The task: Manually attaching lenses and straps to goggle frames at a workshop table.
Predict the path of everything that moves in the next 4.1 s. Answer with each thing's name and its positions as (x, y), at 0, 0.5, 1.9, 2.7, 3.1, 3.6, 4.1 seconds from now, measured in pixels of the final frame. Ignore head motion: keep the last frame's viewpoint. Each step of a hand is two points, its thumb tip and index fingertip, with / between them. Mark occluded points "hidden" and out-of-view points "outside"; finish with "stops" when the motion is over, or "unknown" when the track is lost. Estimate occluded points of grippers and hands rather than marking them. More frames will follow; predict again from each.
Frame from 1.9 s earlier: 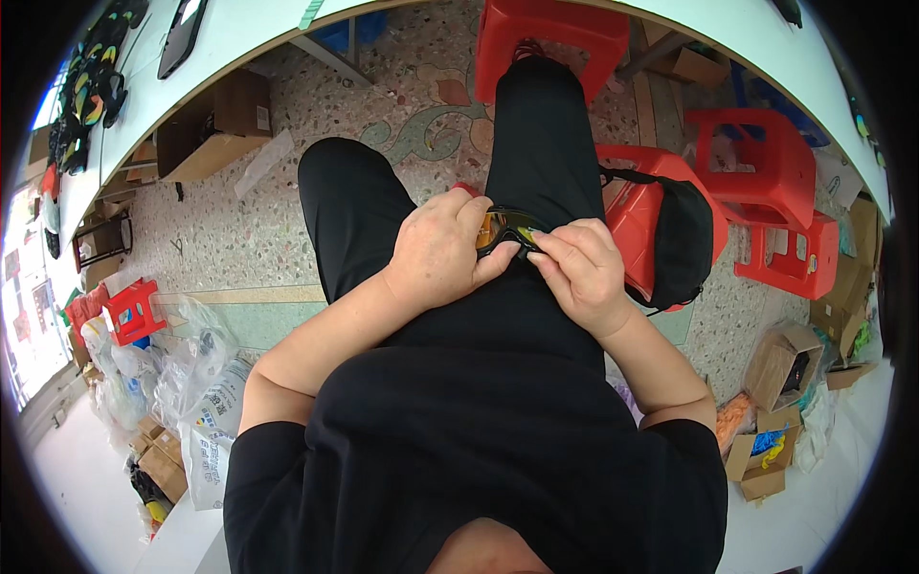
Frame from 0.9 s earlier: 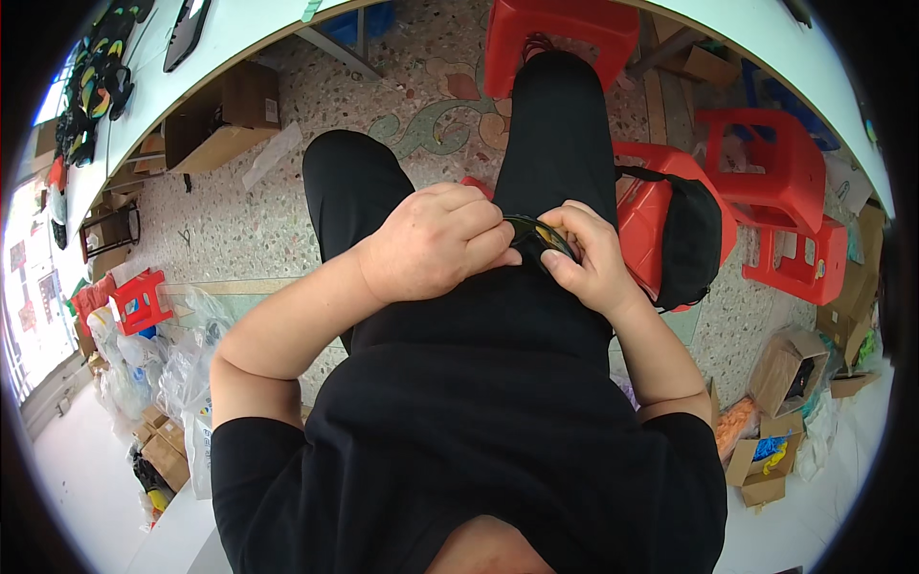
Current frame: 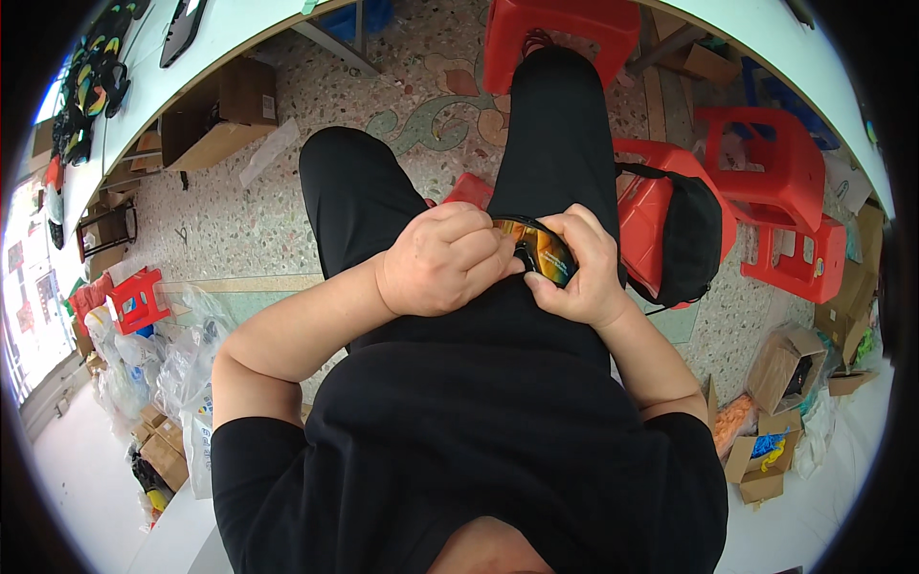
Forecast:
assembled black goggles with mirrored lens: (523, 244) (528, 248) (525, 235) (510, 262) (522, 247) (525, 231) (558, 213)
left hand: (507, 271)/(511, 244) (518, 284)/(519, 215) (506, 211)/(506, 208) (498, 298)/(498, 224) (506, 271)/(511, 211) (514, 245)/(512, 199) (467, 197)/(482, 179)
right hand: (531, 276)/(543, 230) (533, 276)/(549, 216) (522, 261)/(528, 208) (539, 297)/(531, 233) (530, 265)/(544, 216) (529, 245)/(546, 207) (616, 209)/(613, 177)

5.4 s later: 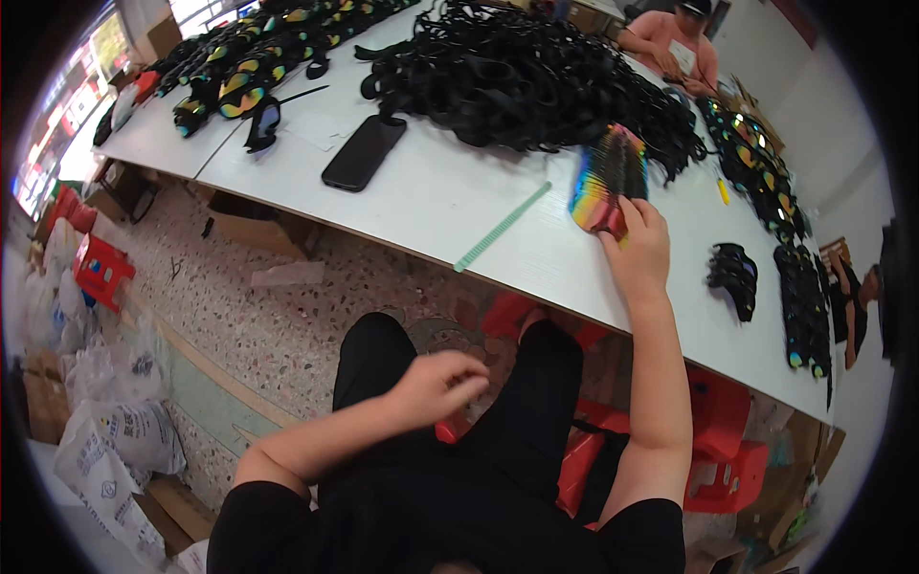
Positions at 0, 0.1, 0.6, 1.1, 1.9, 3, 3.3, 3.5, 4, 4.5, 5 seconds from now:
rainbow mirrored lens: (606, 217) (612, 221) (608, 220) (616, 215) (530, 436) (520, 408) (510, 416) (488, 414) (500, 405) (483, 412) (476, 417)
black padded goggle frame: hidden hidden (449, 117) (448, 169) (471, 425) (490, 398) (498, 410) (478, 407) (491, 400) (475, 407) (470, 415)
left hand: (480, 381)/(479, 372) (451, 285)/(447, 280) (438, 118)/(445, 116) (430, 136)/(437, 145) (481, 412)/(475, 425) (486, 365)/(492, 368) (487, 375)/(495, 376) (463, 373)/(475, 375) (459, 392)/(473, 368) (455, 406)/(464, 374) (462, 435)/(472, 388)
right hand: (610, 233)/(625, 199) (614, 233)/(628, 201) (615, 234)/(624, 204) (620, 228)/(637, 201) (540, 434)/(526, 407) (511, 421)/(534, 401) (511, 425)/(526, 414) (491, 424)/(510, 404) (500, 416)/(519, 397) (484, 424)/(498, 401) (475, 427)/(486, 404)

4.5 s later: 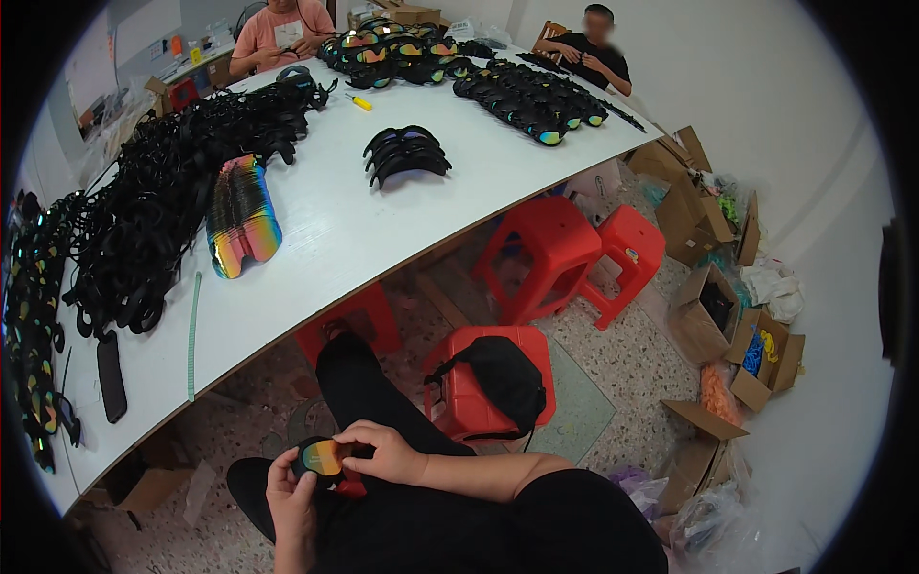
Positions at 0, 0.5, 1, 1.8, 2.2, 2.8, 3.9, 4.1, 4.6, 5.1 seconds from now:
rainbow mirrored lens: (333, 456) (333, 465) (328, 469) (332, 470) (335, 476) (344, 469) (340, 479) (338, 477) (327, 471) (324, 470)
black padded goggle frame: (326, 459) (329, 467) (327, 472) (331, 473) (332, 478) (342, 469) (337, 477) (337, 475) (330, 473) (328, 472)
left hand: (310, 473)/(294, 448) (334, 487)/(308, 450) (332, 490)/(310, 456) (344, 492)/(313, 458) (350, 497)/(316, 456) (355, 495)/(324, 452) (343, 511)/(321, 461) (335, 506)/(318, 460) (328, 491)/(308, 453) (324, 492)/(306, 452)
right hand: (347, 462)/(335, 438) (346, 469)/(331, 448) (342, 474)/(327, 454) (346, 473)/(331, 454) (352, 479)/(338, 461) (359, 472)/(342, 452) (358, 465)/(341, 458) (360, 467)/(342, 457) (363, 500)/(325, 449) (361, 499)/(332, 453)

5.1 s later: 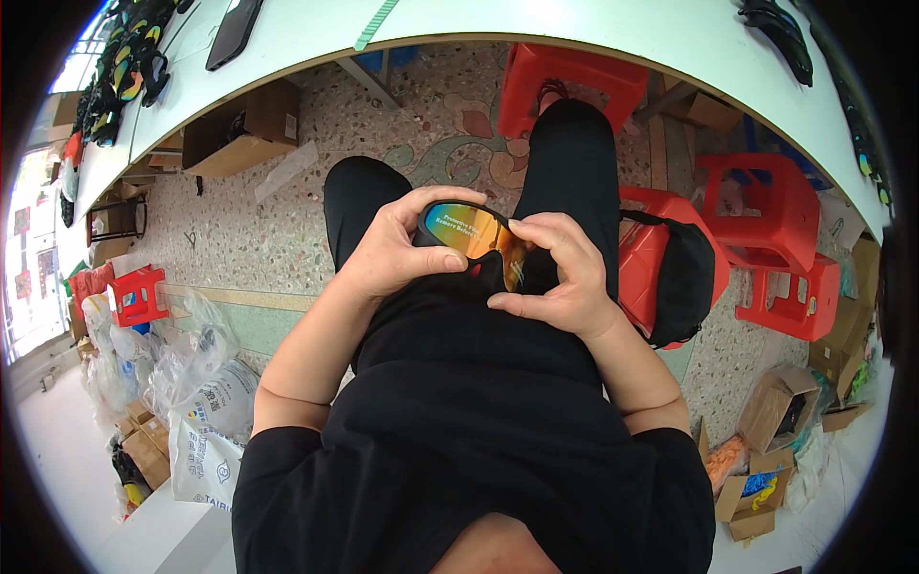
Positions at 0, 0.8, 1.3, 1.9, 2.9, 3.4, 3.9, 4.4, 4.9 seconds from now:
rainbow mirrored lens: (484, 238) (477, 249) (474, 266) (512, 255) (487, 251) (491, 240) (486, 223) (491, 219) (487, 196)
black padded goggle frame: (487, 244) (475, 252) (472, 269) (510, 255) (486, 255) (491, 250) (486, 234) (491, 226) (488, 203)
left hand: (465, 268)/(473, 199) (457, 273)/(461, 220) (457, 279)/(462, 241) (496, 270)/(501, 221) (466, 252)/(468, 219) (465, 239)/(467, 214) (462, 231)/(461, 207) (479, 236)/(463, 195) (489, 216)/(460, 189)
right hand: (495, 301)/(512, 227) (478, 300)/(487, 241) (479, 315)/(480, 253) (574, 237)/(519, 223) (560, 255)/(534, 245) (567, 242)/(537, 226) (573, 245)/(541, 224) (575, 231)/(545, 200) (512, 269)/(532, 198)

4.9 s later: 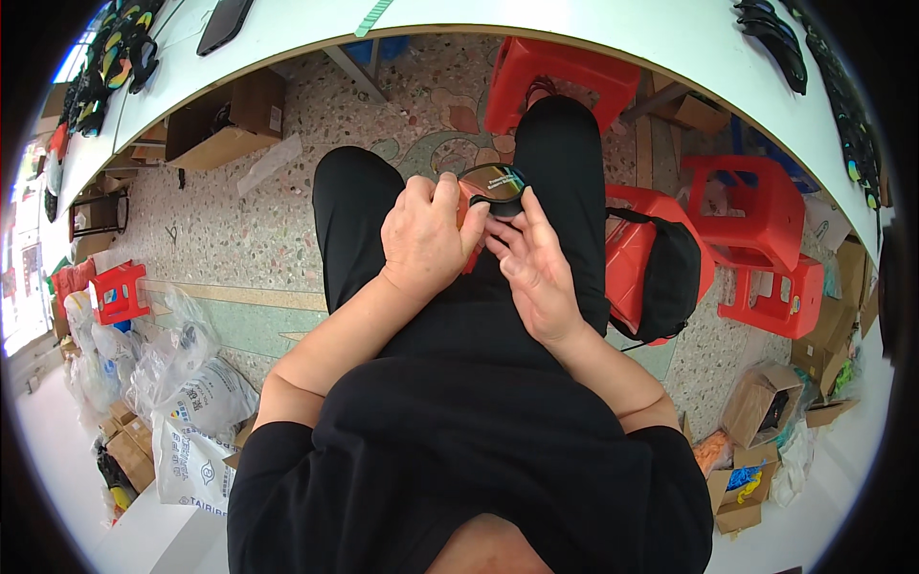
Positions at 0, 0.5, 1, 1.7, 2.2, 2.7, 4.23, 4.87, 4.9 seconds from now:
rainbow mirrored lens: (480, 187) (508, 204) (522, 211) (522, 208) (516, 240) (512, 245) (453, 193) (437, 193) (433, 192)
black padded goggle frame: (480, 194) (508, 211) (522, 218) (522, 215) (516, 247) (512, 248) (447, 198) (432, 200) (428, 200)
left hand: (480, 207)/(452, 180) (509, 230)/(480, 194) (529, 250)/(493, 206) (528, 253)/(494, 199) (501, 253)/(489, 223) (508, 269)/(488, 231) (470, 204)/(478, 186) (457, 216)/(460, 200) (459, 217)/(462, 200)
right hand: (506, 258)/(523, 190) (550, 220)/(543, 229) (520, 232)/(526, 216) (521, 222)/(522, 208) (530, 274)/(546, 209) (515, 258)/(521, 225) (461, 236)/(484, 194) outside outside

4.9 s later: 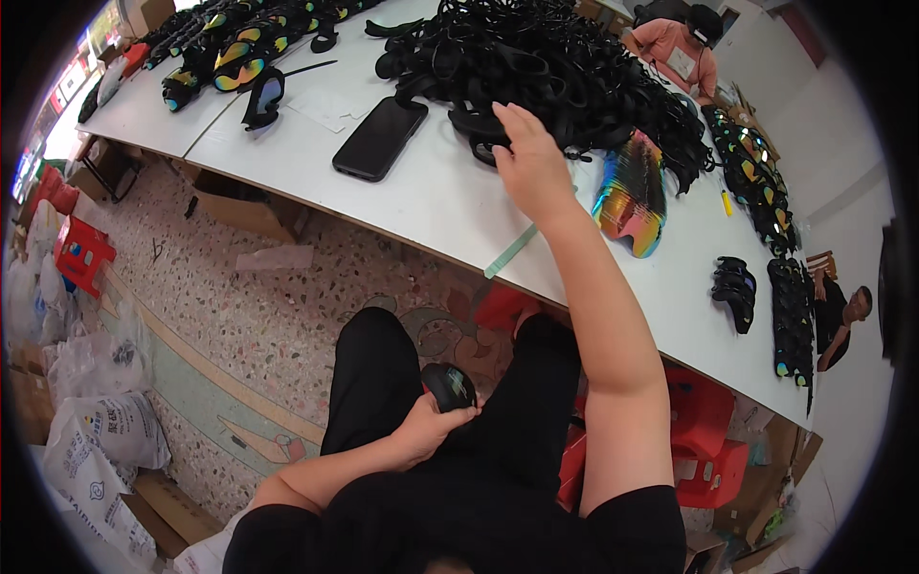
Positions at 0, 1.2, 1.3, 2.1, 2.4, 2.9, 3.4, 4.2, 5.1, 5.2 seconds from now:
rainbow mirrored lens: (455, 386) (442, 388) (439, 386) (503, 385) (498, 378) (516, 408) (502, 384) (530, 441) (520, 441) (520, 441)
black padded goggle frame: (449, 390) (437, 397) (434, 395) (499, 389) (490, 381) (507, 409) (495, 388) (525, 445) stops
thin black goggle rim: hidden (630, 163) (629, 167) (536, 390) (534, 388) (515, 406) (511, 395) (534, 445) (525, 444) (525, 444)
tangled bunch of black goggle frames: (490, 132) (499, 169) stops
left hand: (471, 411)/(475, 398) (453, 407)/(458, 391) (450, 405)/(456, 387) (508, 419)/(519, 400) (509, 411)/(515, 389) (521, 436)/(524, 408) (517, 411)/(522, 396) (533, 422)/(529, 389) (528, 437)/(526, 412) (530, 439)/(530, 411)
right hand: (498, 145)/(498, 111) (657, 173)/(651, 166) (659, 187)/(652, 177) (546, 406)/(542, 393) (554, 407)/(554, 383) (535, 418)/(538, 397) (517, 426)/(515, 411) (550, 419)/(547, 411) (541, 444)/(546, 433) (541, 441)/(544, 426)

